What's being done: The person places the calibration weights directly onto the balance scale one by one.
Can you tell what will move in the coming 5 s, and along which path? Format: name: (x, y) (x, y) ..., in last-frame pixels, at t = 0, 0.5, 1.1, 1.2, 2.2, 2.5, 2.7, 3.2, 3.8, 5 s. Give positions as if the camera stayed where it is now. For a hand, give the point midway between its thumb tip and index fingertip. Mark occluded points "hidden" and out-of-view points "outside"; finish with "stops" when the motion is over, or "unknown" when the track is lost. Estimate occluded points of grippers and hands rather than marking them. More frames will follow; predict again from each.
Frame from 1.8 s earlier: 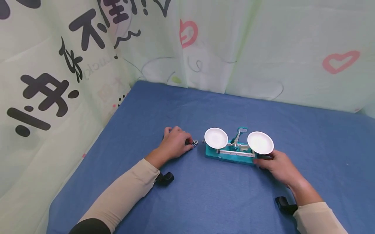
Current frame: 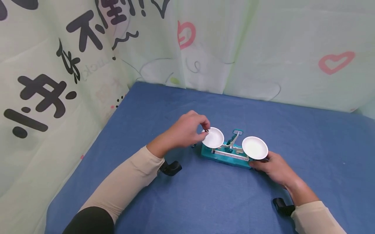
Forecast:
small steel calibration weight: (207, 131) (214, 132) (216, 135) stops
medium steel calibration weight: hidden hidden hidden hidden hidden hidden hidden (189, 142) (195, 128) (212, 135)
left hand: (212, 133) (219, 134) (222, 136) (222, 136) (212, 130) (200, 136) (197, 139) (196, 142) (201, 129) (218, 136)

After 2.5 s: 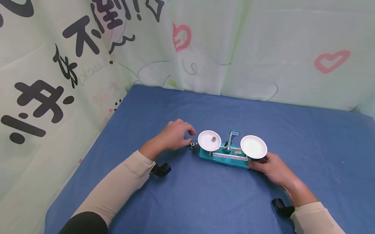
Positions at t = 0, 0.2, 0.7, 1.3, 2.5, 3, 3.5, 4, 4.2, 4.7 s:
medium steel calibration weight: hidden hidden (188, 143) (193, 129) (210, 135) stops
left hand: (198, 137) (195, 140) (195, 143) (198, 130) (216, 137) (216, 135) (202, 129) (197, 138) (197, 141) (198, 143)

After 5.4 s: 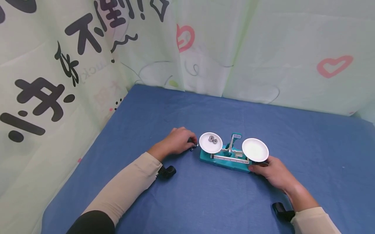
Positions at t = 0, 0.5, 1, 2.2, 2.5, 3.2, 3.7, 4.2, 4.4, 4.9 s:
medium steel calibration weight: (194, 144) (195, 142) (195, 136) (207, 139) stops
left hand: (201, 144) (202, 142) (200, 134) (212, 140) (212, 139) (199, 135) (198, 146) (198, 149) (198, 149) (196, 142)

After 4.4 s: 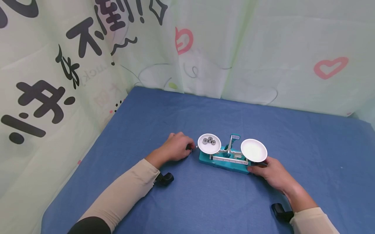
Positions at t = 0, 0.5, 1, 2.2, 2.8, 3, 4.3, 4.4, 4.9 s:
tiny steel calibration weight: (191, 150) (190, 144) (194, 139) (209, 143) stops
left hand: (197, 150) (195, 144) (199, 140) (215, 143) (215, 143) (216, 143) (190, 143) (188, 144) (187, 147)

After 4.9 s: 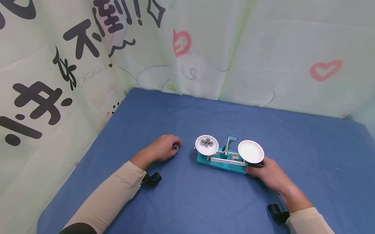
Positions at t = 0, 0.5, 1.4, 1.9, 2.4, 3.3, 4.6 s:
large steel calibration weight: (175, 146) (177, 141) (233, 139) (250, 145) (253, 149) stops
left hand: (185, 148) (186, 143) (239, 142) (256, 149) stops

